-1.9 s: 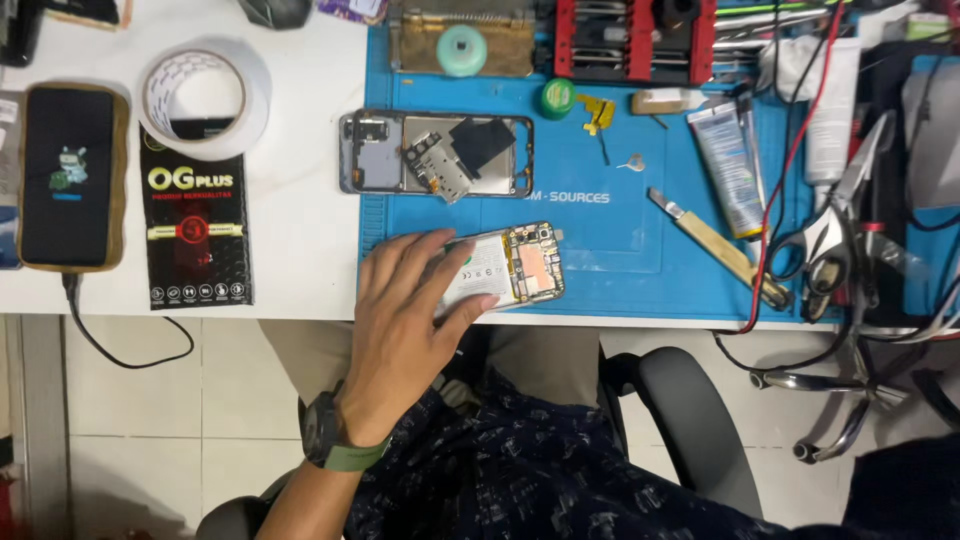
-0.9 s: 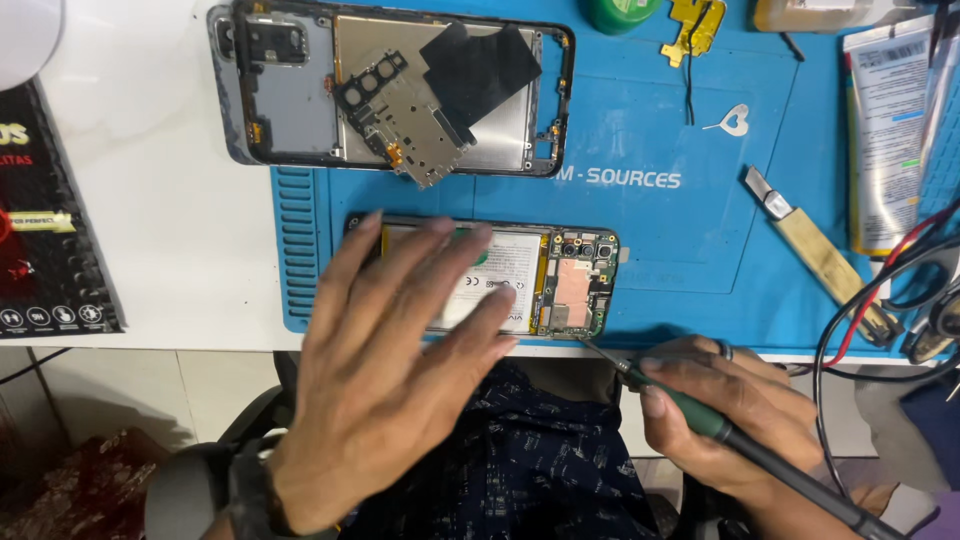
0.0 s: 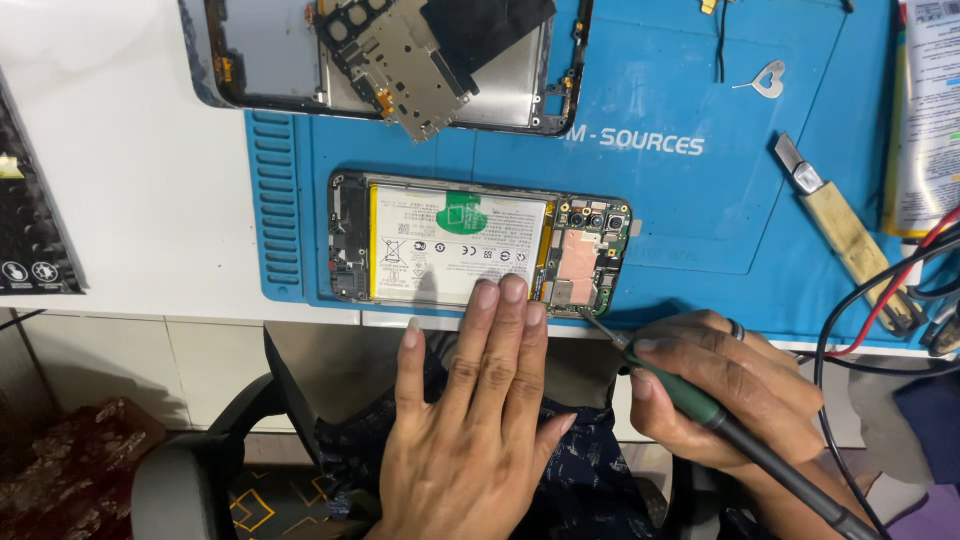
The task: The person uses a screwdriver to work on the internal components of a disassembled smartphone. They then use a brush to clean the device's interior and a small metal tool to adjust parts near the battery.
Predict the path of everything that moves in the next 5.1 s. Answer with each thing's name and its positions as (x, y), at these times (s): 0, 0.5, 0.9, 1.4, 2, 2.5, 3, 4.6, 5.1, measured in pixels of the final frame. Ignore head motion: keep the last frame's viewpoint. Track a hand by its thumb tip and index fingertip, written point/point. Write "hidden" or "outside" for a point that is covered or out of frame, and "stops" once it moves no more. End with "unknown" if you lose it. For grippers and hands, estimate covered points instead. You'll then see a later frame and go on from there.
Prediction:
opened smartphone with exposed battery and board: (478, 246) (479, 241) (481, 240) (482, 238) (482, 239) (483, 240) (483, 242) (503, 239) (364, 498)
left hand: (579, 405)/(539, 304) (576, 403)/(541, 306) (578, 404)/(544, 306) (575, 401)/(543, 305) (574, 396)/(542, 304) (577, 399)/(544, 306) (579, 399)/(544, 307) (510, 288)/(524, 178) (385, 504)/(396, 375)
right hand: (632, 366)/(650, 347) (630, 373)/(647, 346) (631, 379)/(650, 349) (627, 375)/(642, 348) (629, 374)/(652, 346) (634, 372)/(655, 348) (631, 372)/(656, 347) outside unknown

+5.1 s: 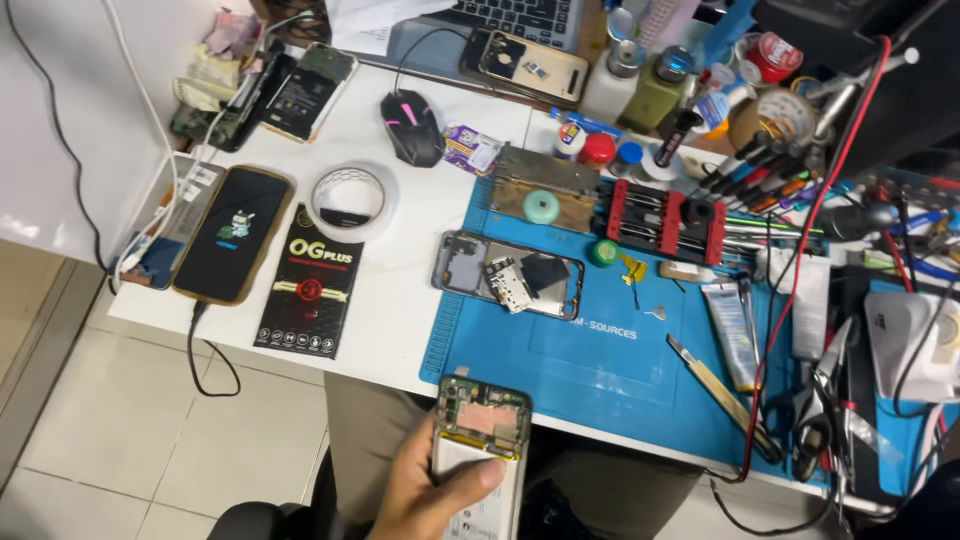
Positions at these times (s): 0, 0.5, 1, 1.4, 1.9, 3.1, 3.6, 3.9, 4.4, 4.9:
opened smartphone with exposed battery and board: (477, 477) (273, 457) (198, 442) (216, 441) (234, 445) (229, 440) (234, 439) (234, 439) (230, 436) (230, 430)
left hand: (496, 465)/(498, 416) (261, 435)/(253, 366) (192, 431)/(182, 375) (208, 434)/(194, 377) (227, 441)/(208, 387) (230, 432)/(213, 379) (235, 428)/(218, 376) stops

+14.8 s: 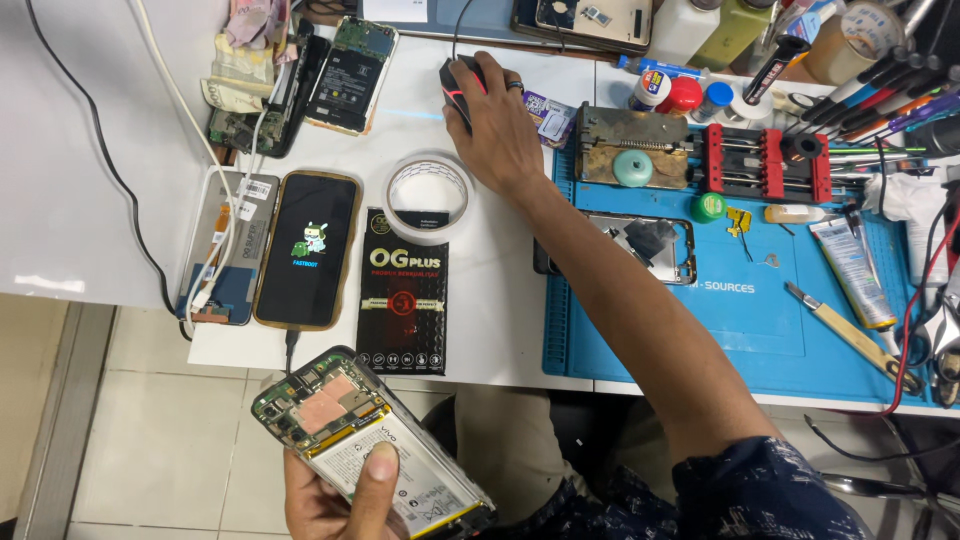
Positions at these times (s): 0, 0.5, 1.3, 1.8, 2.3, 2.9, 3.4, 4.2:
opened smartphone with exposed battery and board: (374, 450) (370, 446) (394, 431) (367, 449) (375, 451) stops
left hand: (388, 449)/(327, 396) (381, 448)/(325, 392) (405, 435)/(355, 386) (376, 452)/(325, 403) (385, 451)/(330, 403) (387, 450)/(332, 403) (386, 449)/(332, 397) (389, 448)/(335, 395)

